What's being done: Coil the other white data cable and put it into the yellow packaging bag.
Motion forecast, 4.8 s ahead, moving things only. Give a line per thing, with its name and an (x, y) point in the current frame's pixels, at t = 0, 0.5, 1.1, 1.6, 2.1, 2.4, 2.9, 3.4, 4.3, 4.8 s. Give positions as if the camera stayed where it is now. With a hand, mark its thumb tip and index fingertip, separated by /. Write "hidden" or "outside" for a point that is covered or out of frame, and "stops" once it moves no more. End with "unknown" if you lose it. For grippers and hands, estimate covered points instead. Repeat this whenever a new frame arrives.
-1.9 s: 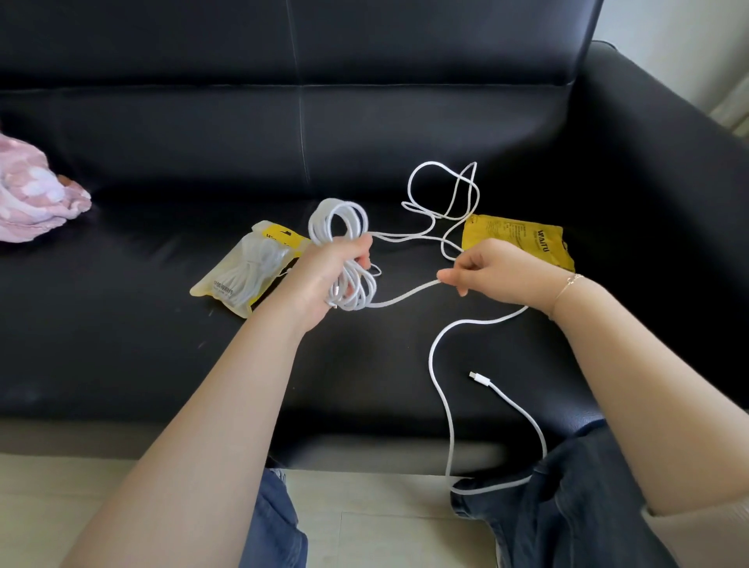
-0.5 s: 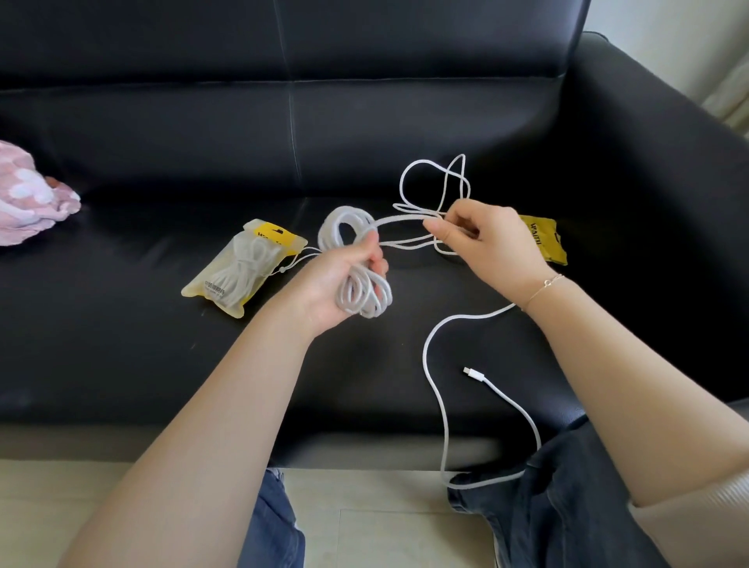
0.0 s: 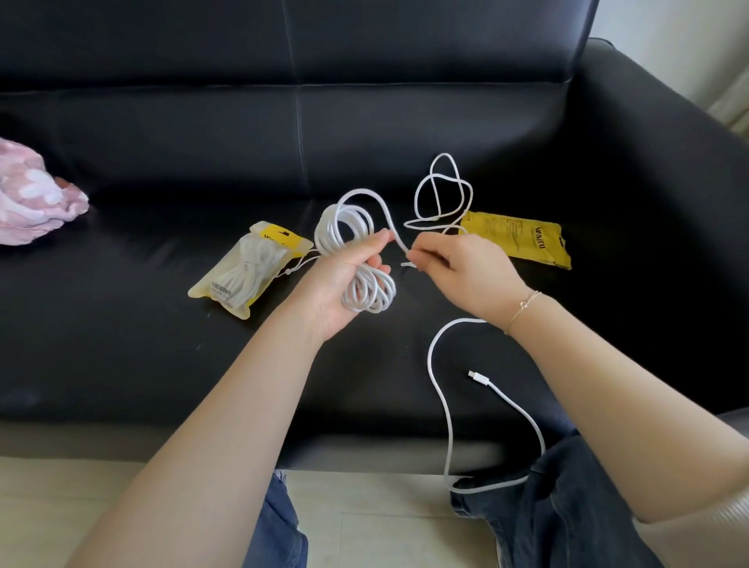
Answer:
white data cable: (356, 258) (345, 244) (332, 240) (371, 270) (379, 271) (360, 257) (366, 269) (348, 254) (325, 239) (311, 227)
left hand: (387, 234)/(388, 240) (364, 221)/(371, 229) (355, 220)/(345, 226) (402, 256)/(404, 266) (417, 260)/(420, 269) (397, 241)/(395, 252) (393, 247)/(394, 268) (372, 232)/(380, 240) (343, 216)/(347, 225) (333, 208)/(329, 216)
right hand: (412, 249)/(420, 264) (419, 271)/(417, 288) (435, 245)/(445, 268) (425, 243)/(427, 263) (427, 238)/(431, 257) (456, 237)/(460, 256) (432, 231)/(453, 248) (417, 250)/(425, 266) (430, 265)/(444, 290) (439, 260)/(473, 277)

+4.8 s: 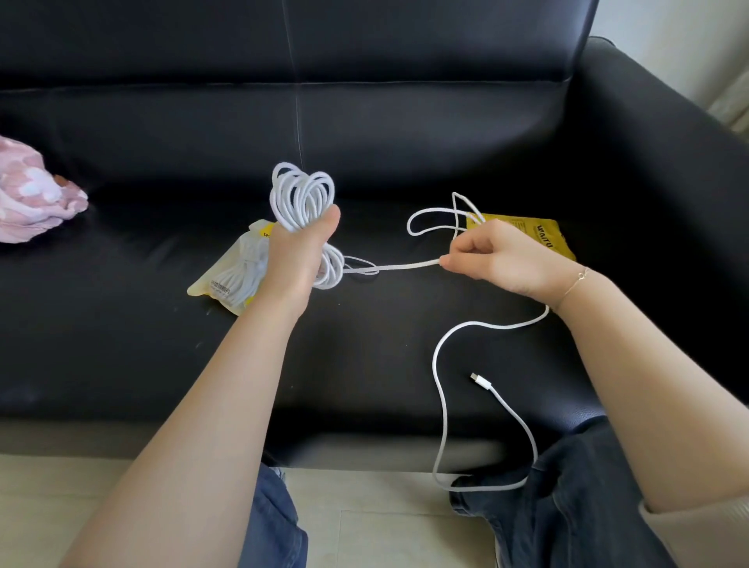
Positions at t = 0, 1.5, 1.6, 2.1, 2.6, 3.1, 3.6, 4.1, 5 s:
white data cable: (310, 225) (362, 264) (372, 277) (319, 245) (360, 246) (351, 244) (327, 240) (370, 270) (354, 261)
left hand: (333, 206)/(328, 214) (394, 263)/(380, 268) (401, 277)/(388, 287) (330, 219)/(341, 232) (396, 237)/(401, 222) (372, 223)/(377, 233) (358, 228)/(348, 230) (406, 267)/(404, 274) (377, 239)/(380, 255)
right hand: (438, 258)/(472, 276) (436, 234)/(446, 253) (427, 227)/(435, 241) (441, 236)/(457, 249) (417, 247)/(421, 265) (408, 267)/(416, 284) (425, 262)/(441, 288) (426, 236)/(424, 258) (430, 222)/(439, 253)

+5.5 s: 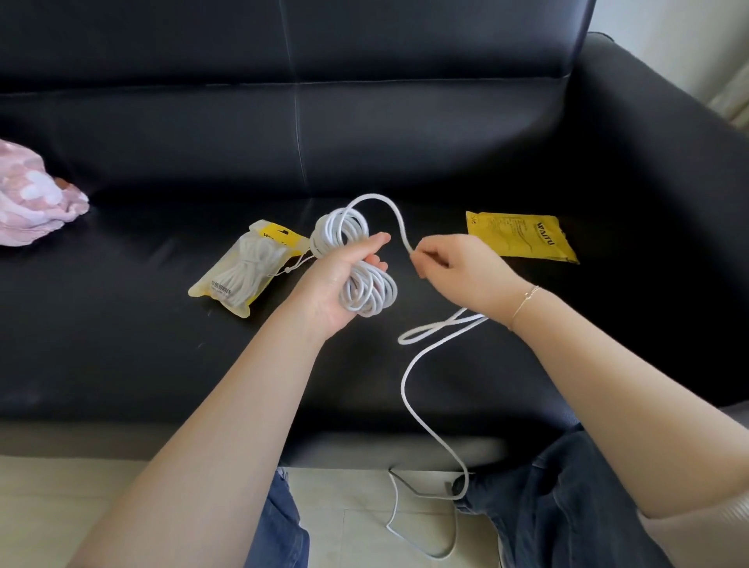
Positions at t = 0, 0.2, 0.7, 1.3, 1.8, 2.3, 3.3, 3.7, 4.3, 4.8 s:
white data cable: (355, 260) (361, 262) (355, 250) (333, 246) (367, 261) (344, 253) (341, 258) (357, 263) (350, 254) (332, 251)
left hand: (387, 239)/(384, 246) (394, 241)/(390, 250) (379, 229)/(382, 240) (365, 230)/(362, 243) (403, 240)/(401, 260) (374, 239)/(363, 246) (362, 228)/(364, 251) (390, 239)/(393, 250) (372, 231)/(375, 244) (361, 240)/(346, 251)
right hand: (415, 250)/(420, 273) (406, 271)/(412, 293) (403, 265)/(423, 297) (437, 269)/(436, 287) (427, 236)/(422, 247) (444, 285)/(438, 283) (448, 215)/(467, 228) (419, 243)/(423, 275) (409, 268)/(413, 298) (439, 263)/(436, 281)

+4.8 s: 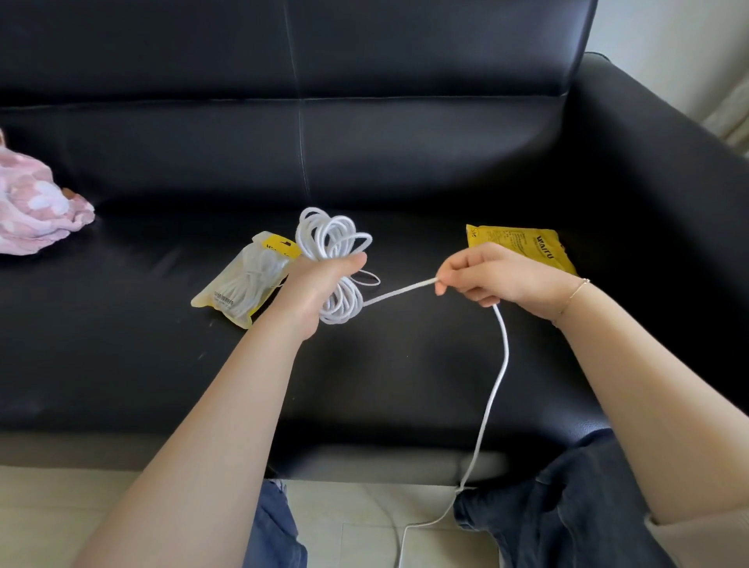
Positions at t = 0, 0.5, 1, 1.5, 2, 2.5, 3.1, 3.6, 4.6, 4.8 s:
white data cable: (335, 265) (376, 296) (369, 290) (343, 271) (369, 276) (330, 260) (374, 292) (377, 290) (352, 272) (366, 279)
left hand: (363, 253)/(348, 264) (413, 285)/(409, 287) (404, 279)/(395, 286) (356, 242)/(363, 249) (396, 248)/(400, 261) (348, 239)/(347, 247) (410, 275)/(409, 278) (414, 282)/(403, 279) (372, 246)/(376, 256) (400, 257)/(396, 261)
right hand: (440, 277)/(437, 295) (429, 251)/(420, 270) (420, 245)/(415, 268) (439, 244)/(434, 268) (404, 262)/(408, 291) (432, 293)/(455, 311) (432, 258)/(428, 279) (426, 264)/(435, 290) (442, 249)/(442, 270) (416, 259)/(414, 281)

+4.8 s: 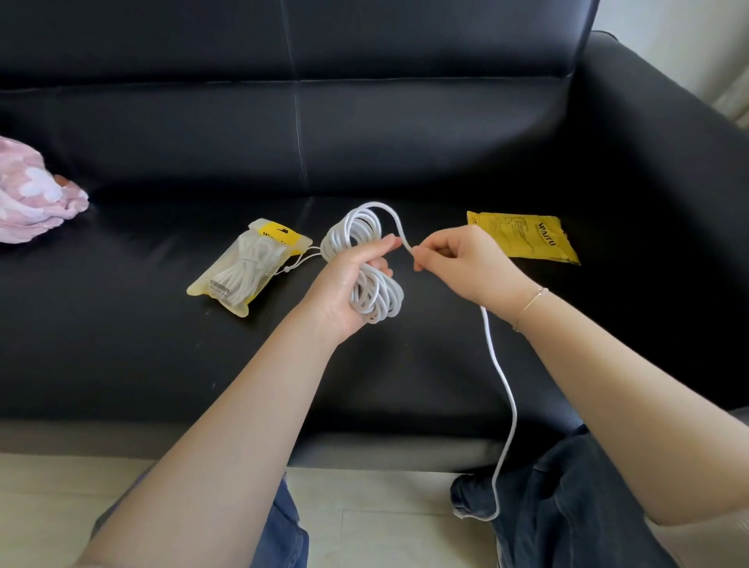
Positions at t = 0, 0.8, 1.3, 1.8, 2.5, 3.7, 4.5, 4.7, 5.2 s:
white data cable: (364, 265) (323, 245) (321, 242) (361, 267) (382, 290) (367, 264) (363, 262) (370, 268) (383, 282)
left hand: (398, 242)/(395, 247) (340, 224)/(340, 232) (348, 224)/(340, 229) (411, 278)/(395, 264) (402, 297)/(400, 295) (391, 239)/(390, 250) (398, 259)/(393, 265) (406, 266)/(408, 273) (412, 288)/(402, 291)
right hand: (415, 244)/(413, 267) (445, 272)/(456, 291) (436, 259)/(451, 281) (430, 240)/(425, 257) (408, 250)/(414, 264) (410, 263)/(431, 297) (434, 254)/(426, 273) (435, 252)/(430, 273) (421, 258)/(422, 264)

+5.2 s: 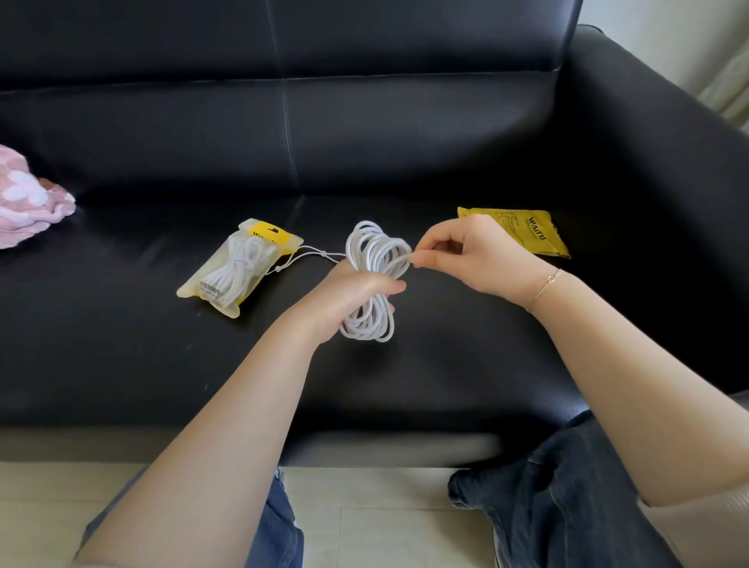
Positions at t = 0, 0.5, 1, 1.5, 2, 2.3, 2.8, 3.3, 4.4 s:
white data cable: (373, 280) (372, 277) (368, 273) (375, 291) (385, 298) (370, 300) (258, 262) (265, 266) (404, 295)
thin white cable tie: (322, 253) (322, 253) (322, 253) (322, 253) (322, 253) (322, 253) (322, 253) (337, 271) (448, 295)
left hand: (403, 285)/(393, 289) (407, 277)/(400, 279) (399, 287)/(392, 282) (388, 308)/(379, 295) (388, 313)/(380, 295) (389, 307)/(376, 305) (293, 238)/(287, 254) (294, 259)/(298, 259) (427, 303)/(415, 305)
right hand: (410, 255)/(411, 261) (406, 249)/(403, 253) (403, 256)/(410, 219) (391, 287)/(391, 262) (397, 298)/(388, 278) (392, 295)/(371, 267) (354, 262)/(357, 243) (377, 275)/(372, 284) (452, 287)/(451, 288)

